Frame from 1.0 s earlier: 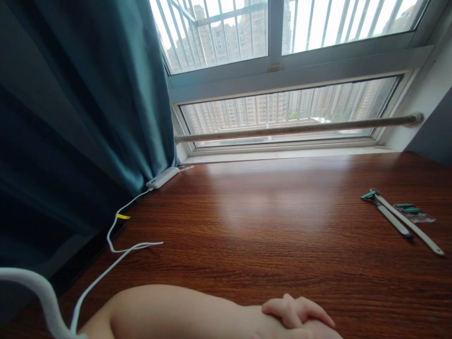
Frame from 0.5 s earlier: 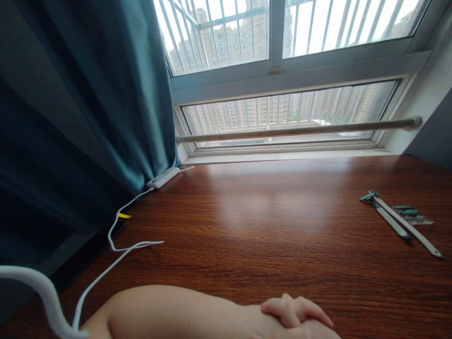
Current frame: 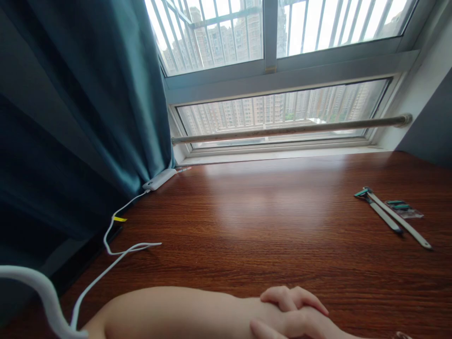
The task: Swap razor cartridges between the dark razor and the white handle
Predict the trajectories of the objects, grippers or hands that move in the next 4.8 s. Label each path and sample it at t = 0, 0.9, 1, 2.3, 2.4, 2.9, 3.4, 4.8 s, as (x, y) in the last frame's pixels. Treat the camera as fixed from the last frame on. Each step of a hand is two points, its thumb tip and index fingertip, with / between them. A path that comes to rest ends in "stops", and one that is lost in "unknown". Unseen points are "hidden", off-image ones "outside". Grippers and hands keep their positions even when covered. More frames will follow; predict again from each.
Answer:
dark and silver razor handle: (383, 215) (383, 215) (383, 215) (331, 194) (303, 194) (252, 207) stops
white toothbrush-like handle: (398, 219) (398, 219) (398, 219) (339, 202) (309, 201) (256, 213) (258, 222) (272, 215)
clear pack of spare cartridges: (403, 209) (403, 209) (403, 209) (388, 199) (368, 204) (280, 208) (275, 208) (275, 208)
green and black razor cartridge: (362, 193) (362, 193) (362, 193) (318, 179) (293, 181) (246, 193) (247, 193) (249, 199)
right hand: outside/(248, 316) (403, 192)/(398, 185) (409, 207)/(398, 188) (375, 206)/(376, 183) (356, 211)/(356, 187) (276, 216)/(276, 194) (267, 221)/(270, 219) (277, 229)/(277, 225)

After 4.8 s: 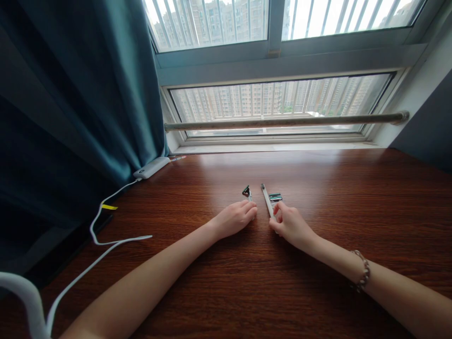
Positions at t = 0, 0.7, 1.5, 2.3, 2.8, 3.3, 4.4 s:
dark and silver razor handle: (250, 199) (250, 201) (257, 206) (252, 217) (248, 214) (250, 218) (247, 207)
green and black razor cartridge: (246, 190) (247, 189) (254, 186) (254, 186) (264, 196) (268, 206) (254, 191)
left hand: (254, 216)/(255, 215) (254, 218)/(257, 215) (261, 232)/(272, 219) (254, 208)/(260, 211) (249, 203)/(258, 219) (255, 206)/(251, 225) (252, 200)/(246, 206)
right hand: (273, 220)/(273, 215) (273, 219)/(275, 218) (263, 236)/(261, 240) (254, 244)/(251, 245) (272, 209)/(270, 201) (271, 217)/(266, 201) (270, 210)/(271, 214)

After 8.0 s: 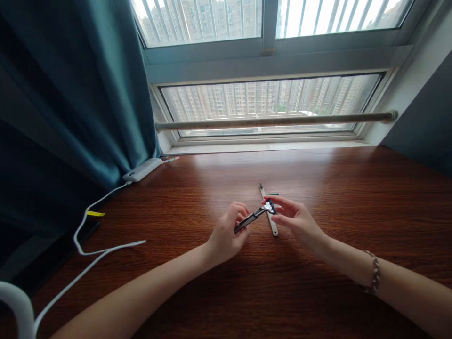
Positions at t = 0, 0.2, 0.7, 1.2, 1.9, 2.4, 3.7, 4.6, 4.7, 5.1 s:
dark and silver razor handle: (251, 218) (254, 227) (248, 233) (247, 234) (235, 219) (233, 218) (253, 225) stops
white toothbrush-like handle: (268, 212) (268, 212) (268, 212) (268, 212) (268, 212) (260, 213) (290, 212) (289, 209) (286, 221) (285, 211)
green and black razor cartridge: (272, 206) (269, 216) (267, 219) (269, 221) (262, 208) (258, 206) stops
left hand: (249, 227)/(248, 222) (257, 226)/(263, 239) (256, 222)/(253, 244) (255, 224)/(250, 246) (238, 200)/(239, 222) (236, 200)/(240, 218) (252, 230)/(256, 231) stops
right hand: (270, 218)/(265, 199) (268, 228)/(261, 207) (268, 234)/(260, 209) (271, 236)/(261, 212) (260, 216)/(262, 206) (266, 212)/(271, 208) (303, 222)/(308, 229) (301, 223)/(308, 232) stops

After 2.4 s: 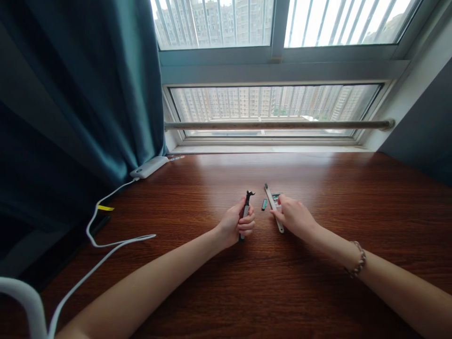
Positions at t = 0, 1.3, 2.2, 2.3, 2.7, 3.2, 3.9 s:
dark and silver razor handle: (245, 213) (263, 219) (262, 218) (262, 218) (261, 217) (261, 216) (260, 214)
white toothbrush-like handle: (273, 207) (299, 208) (300, 205) (297, 216) (295, 207) stops
left hand: (246, 197)/(250, 214) (262, 225)/(264, 226) (261, 224)/(264, 225) (261, 224)/(264, 225) (261, 223)/(264, 224) (261, 220)/(265, 222) (261, 217)/(267, 208)
right hand: (273, 210)/(277, 206) (309, 219)/(313, 226) (307, 220)/(312, 229) (306, 223)/(312, 231) (306, 222)/(310, 230) (306, 221)/(309, 228) (307, 220)/(310, 222)

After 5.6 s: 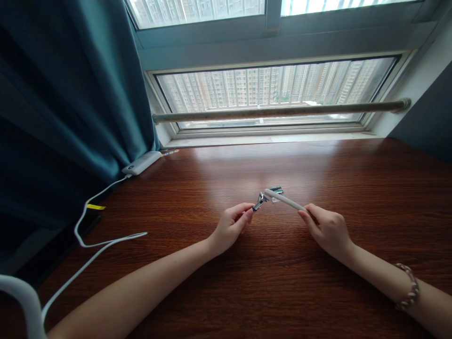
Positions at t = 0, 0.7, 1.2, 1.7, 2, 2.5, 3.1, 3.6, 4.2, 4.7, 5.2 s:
dark and silver razor handle: (251, 210) (250, 223) (248, 222) (246, 222) (246, 223) (247, 220) stops
white toothbrush-like handle: (290, 202) (282, 214) (286, 207) (284, 209) (282, 212) (287, 206) (286, 207) (288, 208) (289, 204) (281, 215) (287, 210)
left hand: (252, 213)/(260, 208) (253, 212)/(263, 218) (252, 210)/(261, 216) (251, 210)/(259, 218) (251, 210)/(260, 219) (251, 210)/(260, 216) (252, 210)/(258, 213) stops
right hand: (301, 215)/(306, 221) (298, 221)/(299, 221) (300, 219)/(300, 219) (299, 220)/(298, 219) (298, 221)/(297, 220) (301, 220)/(298, 220) (301, 220)/(299, 222) (301, 220)/(299, 225) (302, 221)/(299, 225) (298, 225)/(295, 224) (300, 222)/(299, 225)

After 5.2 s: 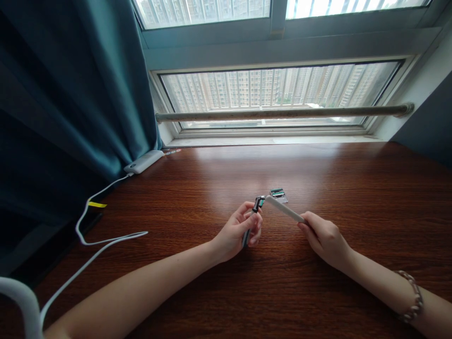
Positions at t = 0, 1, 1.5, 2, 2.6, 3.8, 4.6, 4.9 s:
dark and silver razor handle: (251, 220) (249, 222) (248, 223) (248, 223) (250, 223) (255, 215) (248, 205) (252, 209)

